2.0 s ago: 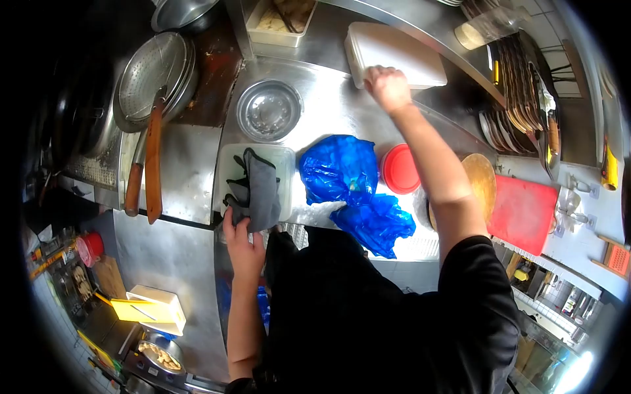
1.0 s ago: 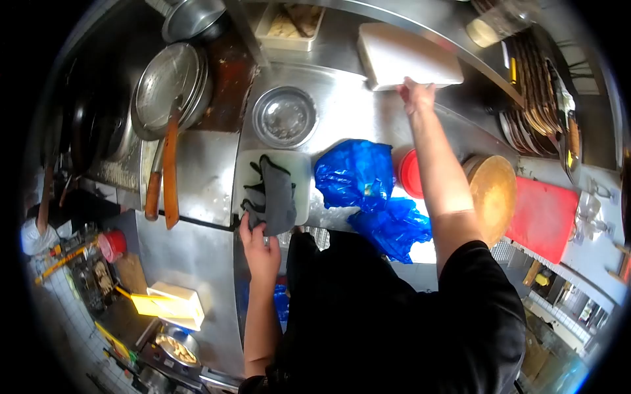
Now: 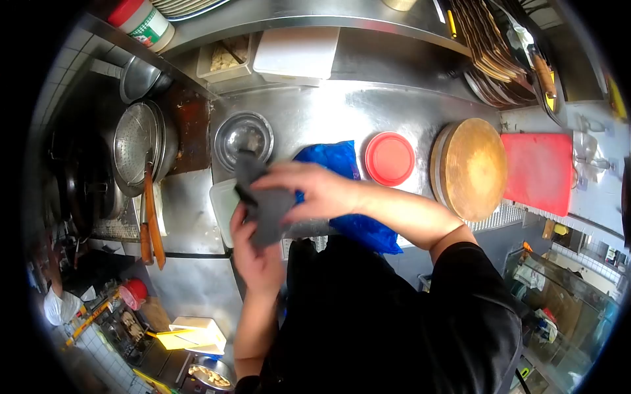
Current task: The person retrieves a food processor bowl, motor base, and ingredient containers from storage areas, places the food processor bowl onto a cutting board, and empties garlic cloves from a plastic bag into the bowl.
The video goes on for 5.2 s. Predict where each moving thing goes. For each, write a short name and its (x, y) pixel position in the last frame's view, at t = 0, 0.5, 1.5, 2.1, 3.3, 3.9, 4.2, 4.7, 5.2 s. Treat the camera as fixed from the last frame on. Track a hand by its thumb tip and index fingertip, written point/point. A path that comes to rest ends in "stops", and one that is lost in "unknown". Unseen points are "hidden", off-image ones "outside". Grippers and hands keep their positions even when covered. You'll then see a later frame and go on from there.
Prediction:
gray cloth face mask: (264, 202) (386, 56) (386, 56) (386, 56) hidden hidden hidden hidden hidden
smaller blue plastic bag: (370, 233) (370, 233) (384, 229) (394, 184) hidden hidden hidden hidden hidden
left hand: (270, 233)/(255, 218) (263, 251)/(244, 232) (312, 296)/(313, 279) (370, 289)/(376, 274) (519, 249)/(520, 245) (519, 224)/(518, 220) (533, 223)/(532, 220) (555, 252)/(554, 251) (536, 291)/(534, 290)
right hand: (290, 220)/(258, 183) (405, 119)/(423, 92) (394, 248)/(402, 239) (427, 283)/(444, 271) (460, 330)/(452, 326) (472, 311)/(471, 308) (521, 281)/(521, 277) (543, 293)/(539, 291) (538, 309)/(533, 310)

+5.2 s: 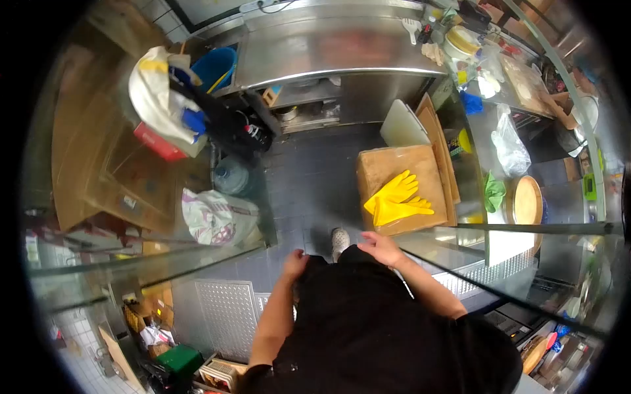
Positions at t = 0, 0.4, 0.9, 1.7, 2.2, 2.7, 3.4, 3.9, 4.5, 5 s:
clear food processor bowl: hidden hidden hidden (308, 92) (309, 164) (329, 179) (322, 194) (323, 190) (326, 187) (331, 183)
translucent food processor lid: hidden hidden hidden hidden (307, 165) (325, 181) (320, 196) (321, 192) (323, 189) (327, 185)
steel and blue motor base: hidden hidden hidden hidden hidden hidden hidden hidden (316, 72) (318, 91)
left hand: (308, 255)/(301, 250) (299, 166)/(298, 168) (311, 96)/(311, 100) (304, 85)/(307, 87) (285, 156)/(287, 157) (315, 163)/(316, 166) (294, 86)/(291, 83) (306, 101)/(306, 100) (319, 70)/(319, 70) (314, 94)/(311, 97)
right hand: (359, 246)/(363, 234) (372, 213)/(378, 211) (355, 175)/(364, 179) (353, 181)/(358, 180) (346, 181)/(348, 182) (338, 200)/(341, 204) (335, 203)/(336, 208) (336, 197)/(336, 204) (337, 194)/(339, 199) (340, 195)/(343, 197)

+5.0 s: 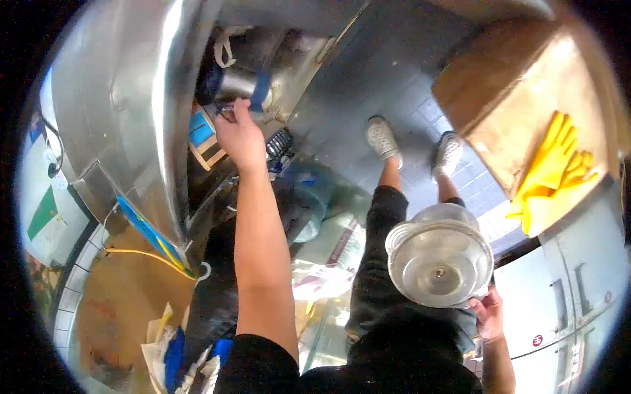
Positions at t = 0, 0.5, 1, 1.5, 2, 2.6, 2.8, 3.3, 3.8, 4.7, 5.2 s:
clear food processor bowl: (442, 249) (458, 323) (503, 357) (500, 359) (508, 365) (587, 341) hidden hidden hidden hidden hidden
translucent food processor lid: (440, 264) (443, 289) (502, 325) (502, 347) (508, 350) (587, 327) hidden hidden hidden hidden hidden
steel and blue motor base: (237, 86) (307, 213) (397, 248) (482, 285) (519, 301) (608, 297) hidden hidden hidden hidden hidden
left hand: (239, 101)/(242, 108) (304, 234)/(295, 230) (397, 263)/(408, 253) (457, 305)/(461, 303) (519, 311)/(515, 306) (607, 304)/(609, 296) unknown
right hand: (471, 303)/(476, 289) (482, 364)/(485, 361) (491, 388)/(490, 383) (476, 376)/(474, 377) (489, 376)/(485, 379) (572, 360)/(567, 364) unknown

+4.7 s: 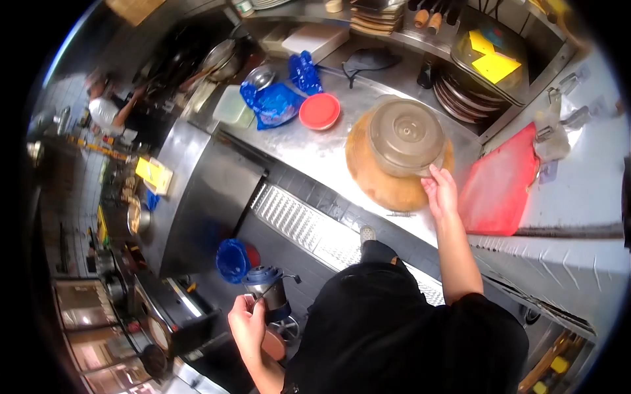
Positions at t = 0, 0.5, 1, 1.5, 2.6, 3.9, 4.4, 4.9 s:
clear food processor bowl: (402, 143) (405, 131) (399, 128) stops
translucent food processor lid: (407, 133) (409, 139) (434, 160) (352, 114) (383, 73) stops
steel and blue motor base: (268, 292) (275, 93) (327, 71) stops
round red lid: (319, 110) (319, 110) (319, 110) (319, 110) (319, 128) (312, 113) (312, 125) (313, 113)
round plastic tub with spoon: (319, 115) (319, 115) (319, 115) (319, 115) (319, 132) (314, 118) (314, 131) (315, 118)
left hand: (260, 301)/(253, 304) (265, 89)/(256, 92) (326, 62)/(322, 62) (314, 55)/(313, 41) (290, 130)/(301, 122) (297, 125)/(302, 117) (289, 127)/(300, 117) (302, 127)/(304, 117)
right hand: (433, 165)/(438, 173) (446, 154)/(449, 164) (415, 179)/(417, 188) (326, 116)/(328, 124) (323, 139)/(327, 141) (316, 123)/(320, 122) (327, 120)/(331, 120) (310, 127)/(314, 127)

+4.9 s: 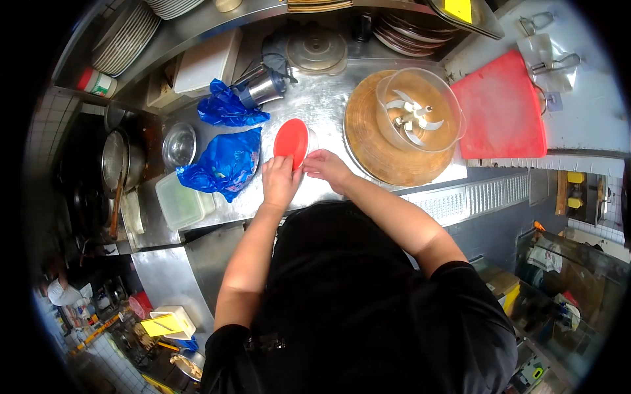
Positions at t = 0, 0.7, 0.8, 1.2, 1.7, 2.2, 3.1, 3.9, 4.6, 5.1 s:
smaller blue plastic bag: (229, 106) (229, 106) (229, 106) (229, 106) (229, 106) (229, 106) (229, 106) (189, 88) (393, 54) (467, 95)
round red lid: (291, 144) (295, 142) (295, 142) (296, 143) (294, 126) (281, 97) (317, 91) stops
round plastic tub with spoon: (298, 147) (298, 146) (298, 146) (298, 147) (303, 151) (302, 149) (309, 154) stops
left hand: (299, 169)/(293, 158) (303, 164)/(301, 153) (302, 164)/(300, 153) (306, 165)/(302, 157) (296, 147)/(291, 139) (259, 111)/(259, 107) (196, 144)/(180, 136) (178, 100)/(174, 96) (369, 15)/(363, 11) (437, 94)/(433, 73)
right hand: (307, 162)/(308, 159) (312, 150)/(314, 147) (313, 149)/(314, 145) (314, 148)/(315, 145) (324, 159)/(324, 155) (326, 163)/(327, 157) (372, 173)/(370, 164) (407, 202)/(407, 195) (427, 90)/(401, 70) (502, 105)/(498, 92)

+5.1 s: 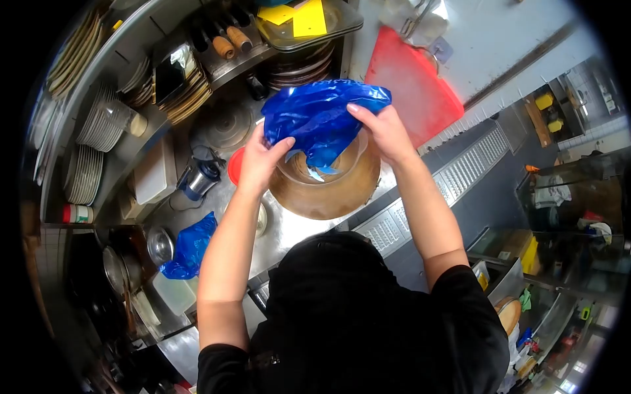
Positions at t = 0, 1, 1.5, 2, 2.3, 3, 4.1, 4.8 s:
smaller blue plastic bag: (320, 118) (294, 109) (289, 106) (284, 105) (273, 92) (325, 102) (141, 237) (138, 248)
larger blue plastic bag of garlic: (191, 248) (191, 248) (191, 248) (191, 248) (191, 248) (191, 248) (191, 248) (183, 258)
left hand: (291, 137)/(284, 118) (263, 127)/(260, 111) (265, 128)/(262, 111) (256, 127)/(259, 114) (239, 125)/(249, 115) (287, 127)/(280, 131) (143, 262)/(147, 257) (186, 283)/(186, 282)
right hand: (351, 107)/(348, 95) (307, 106)/(316, 87) (300, 95)/(307, 72) (288, 91)/(293, 70) (295, 92)/(318, 52) (344, 118)/(349, 107) (285, 200)/(277, 184) (195, 264)/(188, 268)

